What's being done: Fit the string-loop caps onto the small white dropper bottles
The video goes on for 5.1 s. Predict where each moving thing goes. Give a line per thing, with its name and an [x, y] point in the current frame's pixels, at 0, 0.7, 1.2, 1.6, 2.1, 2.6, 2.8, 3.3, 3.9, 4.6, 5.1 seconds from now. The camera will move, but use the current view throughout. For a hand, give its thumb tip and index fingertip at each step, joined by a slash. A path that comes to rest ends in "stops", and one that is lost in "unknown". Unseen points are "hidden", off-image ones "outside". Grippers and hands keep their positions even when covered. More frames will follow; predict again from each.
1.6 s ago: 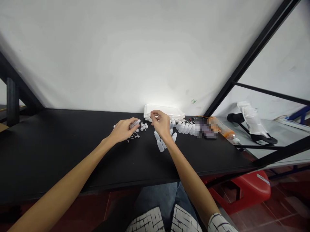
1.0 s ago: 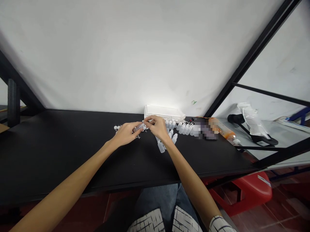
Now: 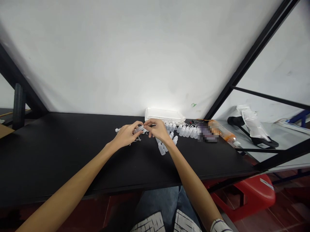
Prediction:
small white dropper bottle: [139, 129] [141, 129] [140, 129] [140, 129] [142, 127] [160, 120] [157, 122] stops
white string loop: [144, 126] [145, 127] [144, 128] [144, 127] [147, 126] [165, 119] [162, 122] stops
left hand: [143, 131]/[143, 126] [145, 131]/[144, 127] [145, 131]/[143, 126] [145, 132]/[143, 126] [148, 129]/[144, 125] [165, 120]/[164, 121] [162, 123]/[161, 123] [160, 123]/[162, 122] [160, 124]/[164, 121] [161, 123]/[163, 119] [160, 123]/[165, 121]
right hand: [145, 126]/[144, 126] [145, 125]/[144, 126] [144, 126]/[143, 127] [144, 127]/[142, 127] [148, 126]/[146, 126] [167, 121]/[163, 119] [165, 123]/[161, 122] [163, 123]/[160, 122] [163, 121]/[162, 122] [163, 122]/[160, 120] [164, 122]/[164, 123]

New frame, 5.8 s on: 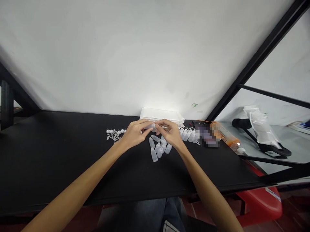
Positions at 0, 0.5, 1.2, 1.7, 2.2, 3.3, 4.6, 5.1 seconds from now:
small white dropper bottle: [149, 126] [145, 124] [119, 119] [127, 127] [131, 130] stops
white string loop: [154, 125] [148, 120] [121, 115] [127, 119] [132, 118] [129, 119] stops
small white nozzle cap: hidden hidden hidden [142, 123] [136, 127] [133, 129] [133, 128] hidden
left hand: [153, 128]/[156, 124] [150, 125]/[150, 121] [124, 117]/[124, 116] [130, 117]/[128, 122] [135, 121]/[133, 126] stops
right hand: [155, 125]/[154, 125] [163, 119]/[162, 117] [134, 132]/[131, 131] [142, 123]/[141, 125] [139, 125]/[138, 126] [131, 126]/[136, 132] [131, 126]/[134, 132] [131, 125]/[139, 135]

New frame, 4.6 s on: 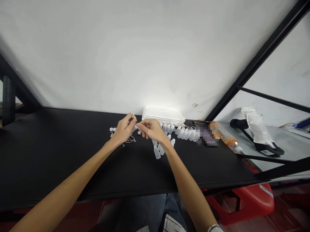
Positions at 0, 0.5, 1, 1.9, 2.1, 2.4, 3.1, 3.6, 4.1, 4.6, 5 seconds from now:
left hand: [137, 120]/[135, 123] [138, 120]/[136, 123] [139, 120]/[136, 123] [138, 120]/[136, 123] [138, 120]/[137, 124] [137, 120]/[136, 124] [140, 125]/[139, 130] [137, 117]/[138, 125] [139, 120]/[138, 128] [139, 120]/[138, 128] [139, 120]/[135, 129]
right hand: [135, 124]/[138, 130] [136, 123]/[143, 133] [135, 122]/[142, 132] [136, 124]/[141, 133] [138, 122]/[142, 133] [136, 124]/[141, 133] [140, 122]/[141, 125] [145, 115]/[143, 117] [144, 116]/[142, 118] [143, 117]/[142, 119] [140, 118]/[139, 120]

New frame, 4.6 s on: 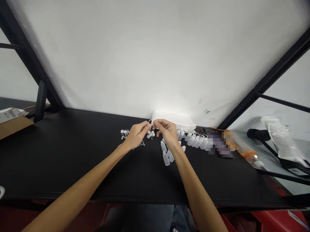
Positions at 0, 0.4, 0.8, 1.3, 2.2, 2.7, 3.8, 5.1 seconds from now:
small white dropper bottle: [146, 129] [146, 128] [148, 128] [193, 122] [187, 139] [188, 139] hidden [187, 139]
white string loop: [150, 121] [150, 122] [152, 120] [203, 118] [189, 133] [191, 133] hidden hidden
small white nozzle cap: [150, 126] [149, 126] [152, 125] [200, 120] [188, 135] [190, 135] hidden hidden
small white dropper bottle: hidden hidden hidden [167, 142] [167, 142] [167, 142] [159, 133] [136, 121]
left hand: [151, 125]/[149, 132] [150, 124]/[146, 133] [151, 125]/[151, 132] [155, 131]/[154, 134] [147, 130]/[145, 132] [141, 129]/[139, 130] [154, 133]/[154, 136] [141, 118]/[142, 118]
right hand: [155, 121]/[153, 124] [152, 122]/[151, 125] [156, 120]/[154, 123] [203, 117]/[202, 118] [189, 134]/[188, 134] [191, 131]/[190, 132] [159, 134]/[158, 133] [151, 130]/[149, 131]

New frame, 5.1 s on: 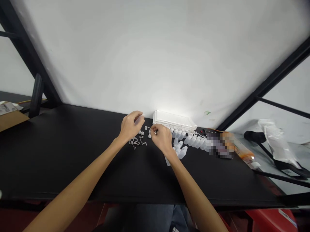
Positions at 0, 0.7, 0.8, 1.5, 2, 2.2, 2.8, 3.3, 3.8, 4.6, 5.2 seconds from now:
small white dropper bottle: [139, 120] [147, 128] [147, 128] [149, 128] [150, 127] [154, 128] [153, 130] stops
white string loop: [147, 128] [155, 126] [155, 127] stops
left hand: [144, 116]/[144, 116] [152, 129]/[152, 124] [153, 129]/[153, 124] [156, 130]/[154, 128] [155, 128]/[155, 125] [154, 126]/[155, 129] [155, 125]/[150, 134] [155, 128]/[154, 133] [155, 123]/[148, 134] [156, 129]/[157, 133] [155, 132]/[157, 128]
right hand: [154, 130]/[151, 131] [160, 129]/[156, 128] [159, 130]/[154, 126] [155, 127]/[154, 127] [156, 126]/[156, 126] [157, 128]/[155, 127] [157, 131]/[153, 129] [156, 129]/[154, 129] [155, 131]/[152, 130] [156, 129]/[155, 128] [156, 129]/[157, 129]

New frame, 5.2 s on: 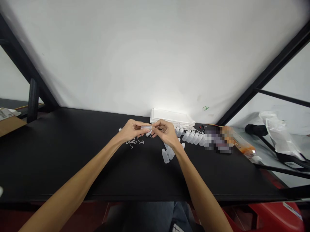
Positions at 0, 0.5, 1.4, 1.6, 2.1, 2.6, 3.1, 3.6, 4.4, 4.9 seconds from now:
small white dropper bottle: [146, 128] [146, 129] [147, 126] [140, 117] [138, 116] [139, 126] [139, 125] [141, 126] stops
white string loop: [151, 128] [151, 128] [152, 124] [143, 115] [141, 116] stops
left hand: [151, 131]/[153, 127] [151, 131]/[153, 127] [151, 127]/[153, 123] [144, 119]/[144, 115] [144, 118]/[144, 115] [147, 123]/[144, 122] [143, 114]/[141, 122] [144, 115]/[142, 124] stops
right hand: [151, 127]/[152, 128] [150, 128]/[152, 127] [153, 125]/[153, 122] [159, 120]/[160, 114] [140, 142]/[140, 142] [149, 136]/[147, 135] [153, 129]/[150, 130] [150, 126]/[150, 127] [148, 123]/[148, 135] [146, 127]/[147, 126]

